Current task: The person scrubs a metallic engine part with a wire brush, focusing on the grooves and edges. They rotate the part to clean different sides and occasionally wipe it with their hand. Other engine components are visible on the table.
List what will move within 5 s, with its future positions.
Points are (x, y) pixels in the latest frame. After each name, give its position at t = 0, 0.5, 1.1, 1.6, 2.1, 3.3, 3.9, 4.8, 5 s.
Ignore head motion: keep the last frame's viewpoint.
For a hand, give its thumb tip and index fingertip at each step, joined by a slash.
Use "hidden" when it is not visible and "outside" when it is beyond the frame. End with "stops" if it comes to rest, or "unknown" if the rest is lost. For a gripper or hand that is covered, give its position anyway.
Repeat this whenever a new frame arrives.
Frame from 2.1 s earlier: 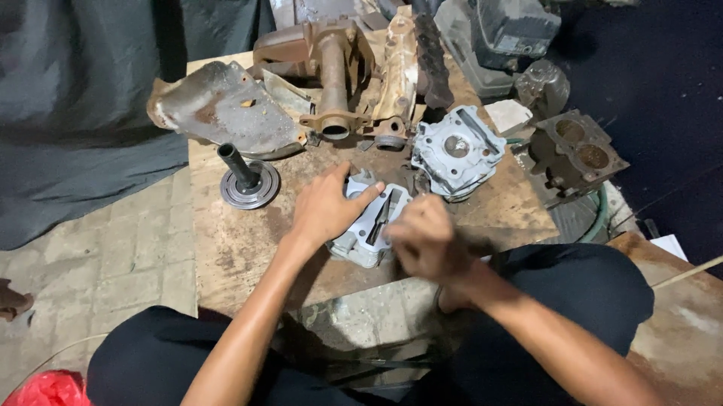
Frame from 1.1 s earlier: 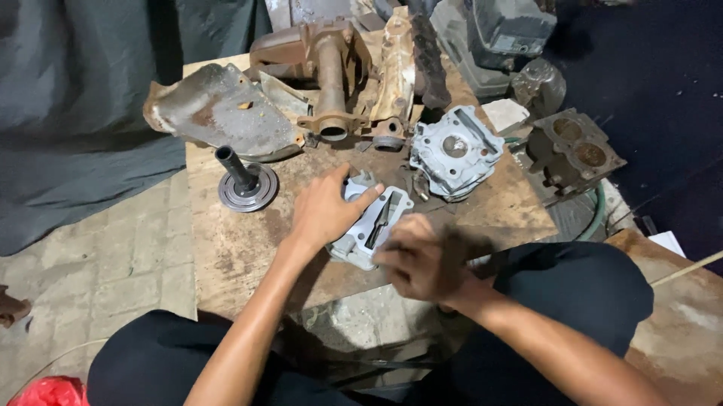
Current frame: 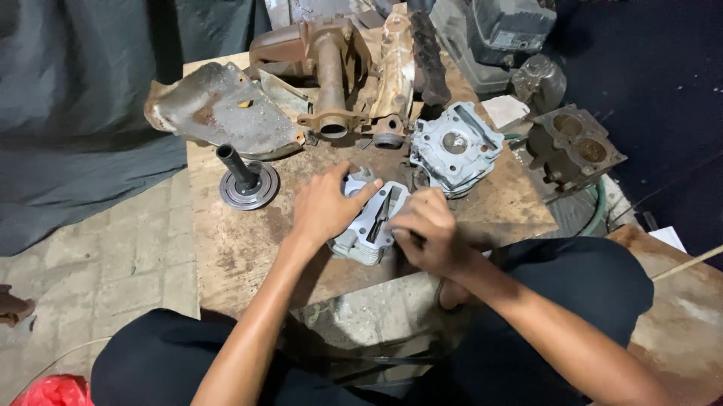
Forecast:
small gray abrasive scrubber: (402, 222) (396, 235) (391, 240) (400, 224) (433, 205) (412, 219) (407, 241) (400, 250) (408, 244)
left hand: (374, 187)/(351, 176) (376, 188)/(354, 179) (372, 187)/(346, 173) (373, 186)/(346, 171) (372, 189)/(358, 179) (372, 191)/(351, 182) (379, 208)/(365, 189) (379, 203)/(365, 188) (379, 200)/(362, 188)
right hand: (393, 228)/(385, 228) (385, 249)/(380, 251) (379, 254)/(373, 256) (388, 231)/(386, 237) (439, 197)/(430, 193) (402, 235)/(394, 226) (400, 252)/(392, 246) (389, 266)/(381, 266) (399, 254)/(395, 249)

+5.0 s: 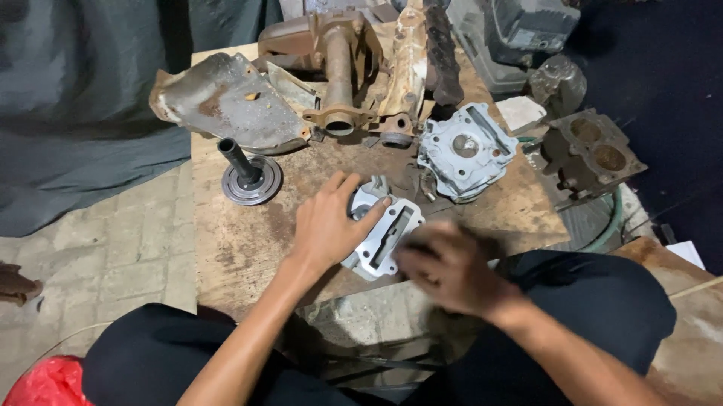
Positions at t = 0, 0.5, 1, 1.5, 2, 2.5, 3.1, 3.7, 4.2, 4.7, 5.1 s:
small gray abrasive scrubber: (413, 248) (404, 257) (413, 216) (404, 239) (413, 235) (412, 225) (414, 224) (412, 229) (421, 217) (409, 235) (415, 226)
left hand: (385, 201)/(368, 188) (383, 197)/(366, 185) (380, 191)/(362, 181) (376, 185)/(360, 177) (378, 185)/(361, 179) (378, 184)/(363, 179) (381, 189)/(359, 177) (382, 190)/(362, 179) (383, 190)/(361, 176) (379, 190)/(365, 186) (381, 189)/(366, 182)
right hand: (403, 258)/(400, 253) (389, 273)/(382, 267) (403, 233)/(398, 228) (390, 263)/(384, 253) (398, 250)/(399, 242) (401, 241)/(400, 232) (401, 235)/(400, 234) (397, 241)/(398, 241) (403, 226)/(405, 227) (400, 249)/(395, 242) (402, 241)/(399, 235)

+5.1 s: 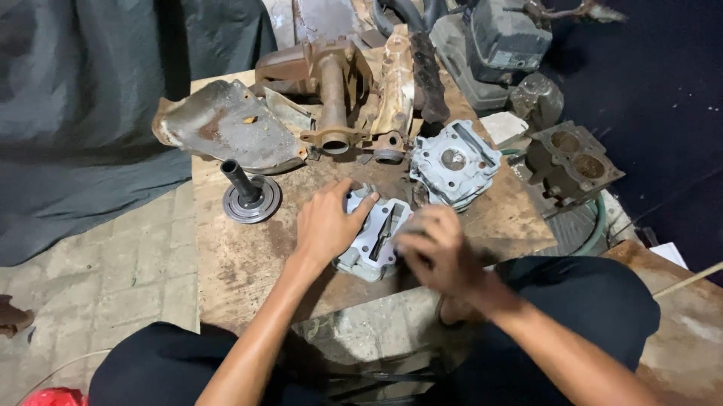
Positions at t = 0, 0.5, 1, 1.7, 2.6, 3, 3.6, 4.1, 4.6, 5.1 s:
small gray abrasive scrubber: (410, 231) (400, 247) (407, 233) (414, 220) (409, 227) (410, 223) (408, 226) (398, 243) (405, 224) (401, 234)
left hand: (376, 198)/(361, 191) (344, 164)/(360, 183) (384, 242)/(338, 181) (369, 269)/(327, 200) (360, 266)/(336, 197) stops
right hand: (398, 246)/(395, 240) (389, 267)/(381, 260) (396, 250)/(391, 245) (406, 234)/(400, 230) (395, 242)/(395, 238) (397, 238)/(394, 232) (394, 244)/(390, 238) (386, 262)/(380, 255) (391, 240)/(391, 234) (389, 251)/(388, 247)

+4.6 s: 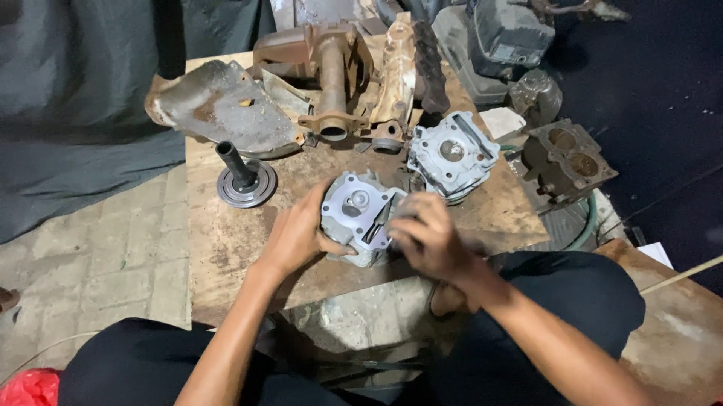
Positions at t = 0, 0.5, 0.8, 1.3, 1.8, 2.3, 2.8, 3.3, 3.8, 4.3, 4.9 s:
small gray abrasive scrubber: (402, 215) (398, 226) (396, 228) (402, 216) (382, 241) (386, 233) (401, 223) (393, 235) (395, 230) (403, 217) (405, 236)
right hand: (388, 232)/(388, 226) (385, 243)/(385, 239) (382, 248)/(378, 240) (388, 232)/(387, 228) (371, 262)/(368, 255) (377, 255)/(374, 250) (394, 238)/(390, 233) (382, 250)/(378, 242) (385, 245)/(381, 238) (392, 235)/(391, 228) (391, 252)/(390, 244)

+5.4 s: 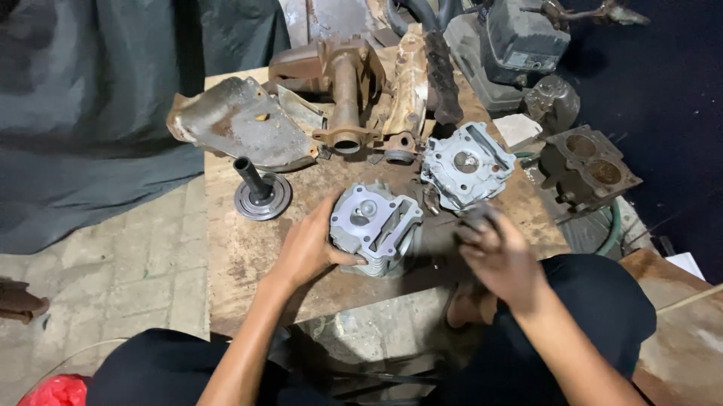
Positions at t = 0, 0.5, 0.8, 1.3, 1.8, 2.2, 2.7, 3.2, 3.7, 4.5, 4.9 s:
small gray abrasive scrubber: (474, 219) (522, 257) (451, 224) (410, 229) (400, 243) (410, 239) (406, 252) (406, 247) (408, 243) (405, 249) (404, 250)
left hand: (358, 266)/(341, 194) (360, 269)/(345, 188) (366, 272)/(350, 194) (362, 278)/(350, 188) (380, 269)/(350, 188) (384, 269)/(354, 189) (382, 274)/(358, 193) stops
right hand: (485, 201)/(483, 208) (529, 253)/(515, 252) (454, 231)/(445, 209) (403, 238)/(398, 226) (391, 251)/(392, 245) (401, 249)/(404, 244) (392, 268)/(390, 263) (394, 256)/(393, 255) (396, 255)/(399, 248) (392, 261)/(396, 250) (391, 260)/(395, 251)

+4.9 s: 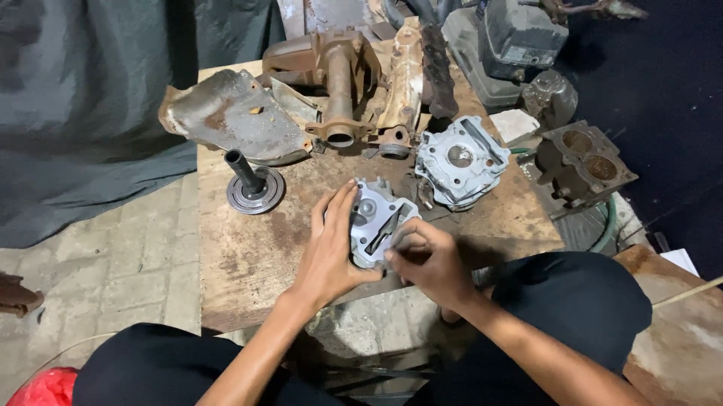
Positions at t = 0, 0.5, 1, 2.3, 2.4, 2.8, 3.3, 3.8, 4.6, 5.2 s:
right hand: (388, 256)/(392, 247) (391, 250)/(394, 244) (391, 244)/(395, 243) (391, 244)/(391, 237) (387, 254)/(388, 249) (385, 259)/(386, 249) (395, 239)/(395, 236) (385, 251)/(388, 247) (389, 242)/(390, 236) (390, 251)/(390, 247)

